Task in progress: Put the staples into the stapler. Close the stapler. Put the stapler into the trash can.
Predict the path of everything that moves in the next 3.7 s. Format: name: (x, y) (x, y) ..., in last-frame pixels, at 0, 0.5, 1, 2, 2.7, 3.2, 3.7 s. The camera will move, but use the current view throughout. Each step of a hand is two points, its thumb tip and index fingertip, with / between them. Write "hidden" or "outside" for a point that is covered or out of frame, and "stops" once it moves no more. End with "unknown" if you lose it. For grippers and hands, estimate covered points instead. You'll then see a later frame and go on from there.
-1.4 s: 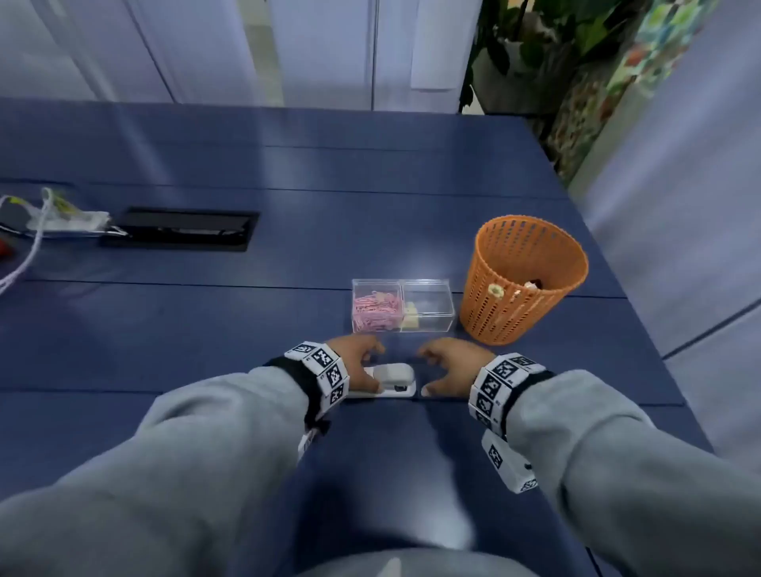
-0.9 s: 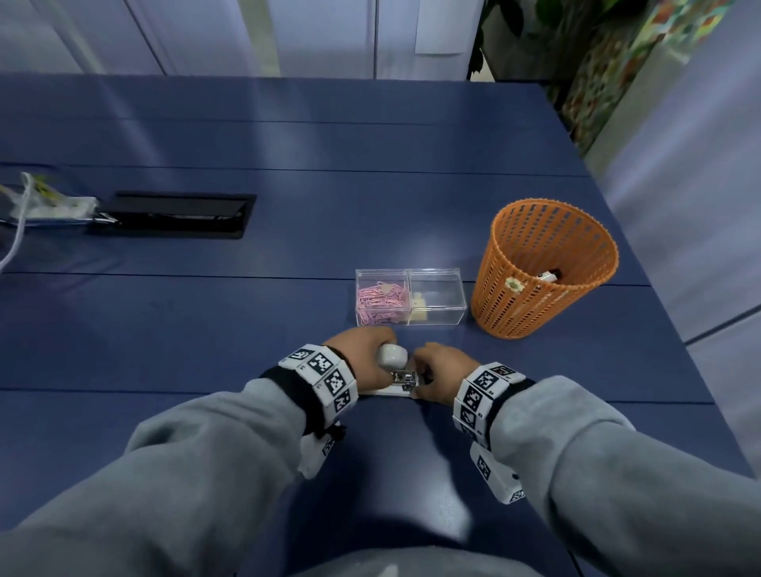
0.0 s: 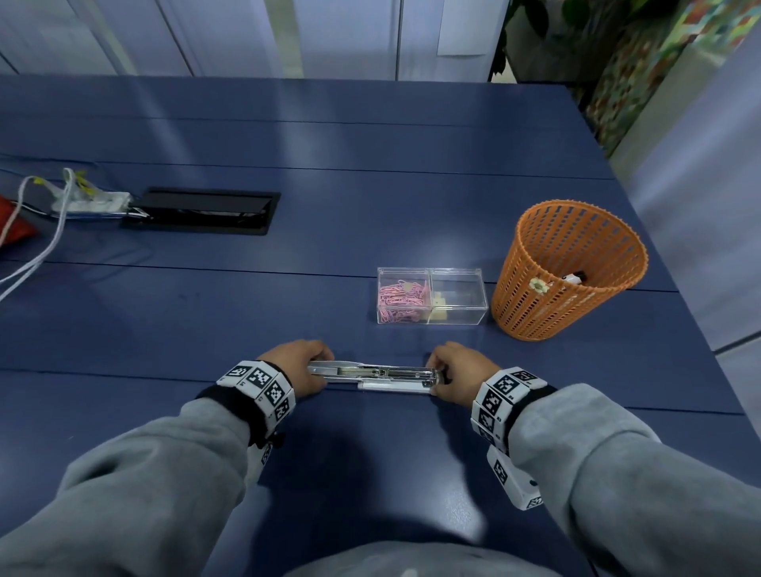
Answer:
white stapler: (378, 377) (393, 379) (393, 379) (386, 378) (379, 369) (414, 365) (414, 372)
strip of staples: hidden (507, 402) (495, 390) hidden hidden hidden hidden
left hand: (322, 382)/(331, 369) (368, 385)/(395, 361) (368, 384)/(395, 360) (368, 385)/(392, 361) (337, 363)/(332, 348) (410, 373)/(409, 353) (393, 379)/(392, 363)
right hand: (432, 390)/(430, 373) (478, 381)/(479, 357) (508, 401)/(511, 394) (418, 372)/(417, 366) (428, 381)/(429, 370) (435, 387)/(445, 370) (426, 354)/(435, 370)

